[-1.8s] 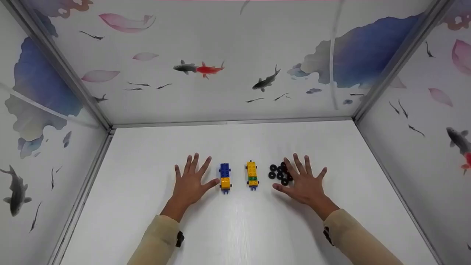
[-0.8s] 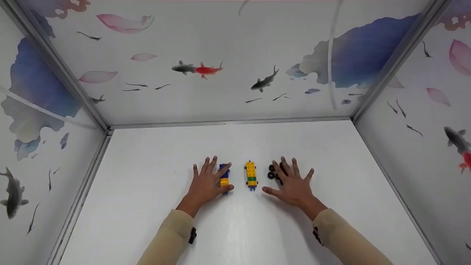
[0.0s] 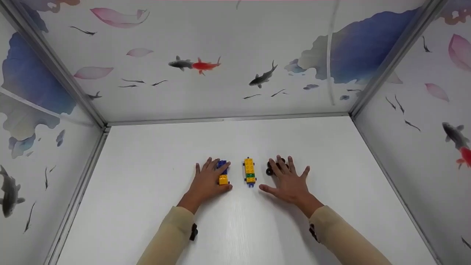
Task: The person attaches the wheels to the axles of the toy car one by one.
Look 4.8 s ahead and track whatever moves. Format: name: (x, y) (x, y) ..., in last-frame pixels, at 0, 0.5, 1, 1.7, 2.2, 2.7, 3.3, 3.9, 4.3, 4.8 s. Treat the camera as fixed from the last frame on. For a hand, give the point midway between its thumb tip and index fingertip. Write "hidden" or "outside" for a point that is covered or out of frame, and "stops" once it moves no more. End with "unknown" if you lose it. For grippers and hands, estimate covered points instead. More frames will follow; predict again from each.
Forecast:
blue and yellow toy car: (223, 174) (223, 174) (223, 172) (223, 171) (224, 171) (226, 172) (227, 174) (231, 175) stops
black toy wheel: (269, 172) (269, 172) (269, 172) (269, 173) (269, 176) (269, 174) (261, 168) (247, 167) (242, 166) (242, 166)
left hand: (235, 175) (235, 176) (236, 177) (235, 168) (230, 164) (229, 165) (233, 172) stops

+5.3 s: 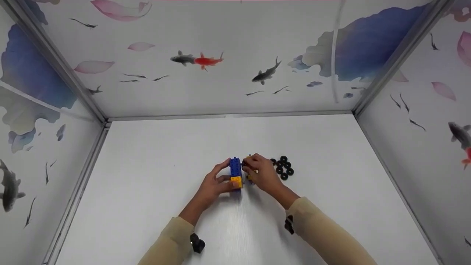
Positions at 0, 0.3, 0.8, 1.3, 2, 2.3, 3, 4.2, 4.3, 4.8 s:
black toy wheel: (284, 177) (284, 177) (284, 177) (284, 177) hidden hidden (284, 177) (279, 177) (276, 177) (263, 177)
left hand: (239, 171) (239, 171) (240, 172) (244, 179) stops
right hand: (245, 165) (245, 165) (246, 166) (247, 167) (257, 170) (270, 173) (285, 180) (279, 180) (277, 180) (264, 179)

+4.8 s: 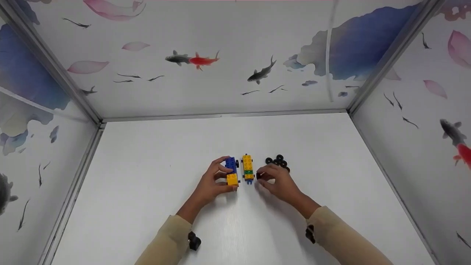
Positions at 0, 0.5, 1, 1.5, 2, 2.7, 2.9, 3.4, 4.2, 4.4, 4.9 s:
black toy wheel: (259, 176) (247, 179) (244, 179) (243, 179) (244, 178) (244, 179) (244, 179) (246, 183) (243, 185) (240, 185) (230, 179)
left hand: (238, 179) (240, 178) (240, 177) (241, 178) (242, 179) (243, 175) (243, 174) (243, 171) (240, 168) (238, 167) (233, 162)
right hand: (261, 178) (250, 180) (246, 180) (245, 179) (244, 180) (245, 179) (246, 171) (243, 158) (241, 159) (243, 159) (248, 162)

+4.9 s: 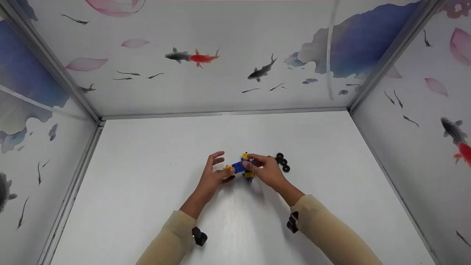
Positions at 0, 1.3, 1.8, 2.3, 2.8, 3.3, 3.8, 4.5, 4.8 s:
black toy wheel: (230, 177) (224, 164) (225, 161) (227, 160) hidden hidden hidden (223, 159) (223, 159)
right hand: (248, 160) (238, 183) (237, 181) (237, 179) (239, 179) (243, 181) (259, 174) (283, 169) (286, 170)

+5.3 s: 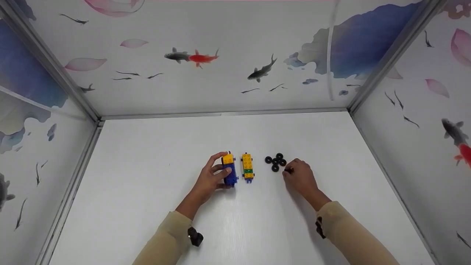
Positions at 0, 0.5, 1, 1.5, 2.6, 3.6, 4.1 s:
black toy wheel: (288, 171) (285, 166) (270, 164) (257, 161) (242, 162) stops
right hand: (287, 171) (284, 167) (269, 165) (257, 163) (245, 162) stops

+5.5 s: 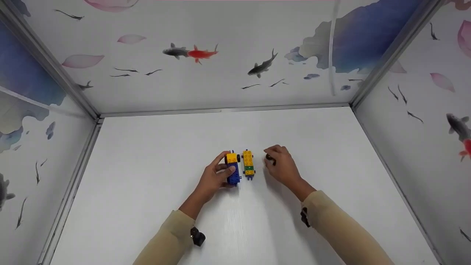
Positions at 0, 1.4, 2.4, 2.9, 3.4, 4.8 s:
black toy wheel: hidden (286, 159) (267, 162) (256, 167) (245, 171) (244, 170)
right hand: (267, 157) (286, 160) (267, 163) (257, 169) (248, 172) (246, 170)

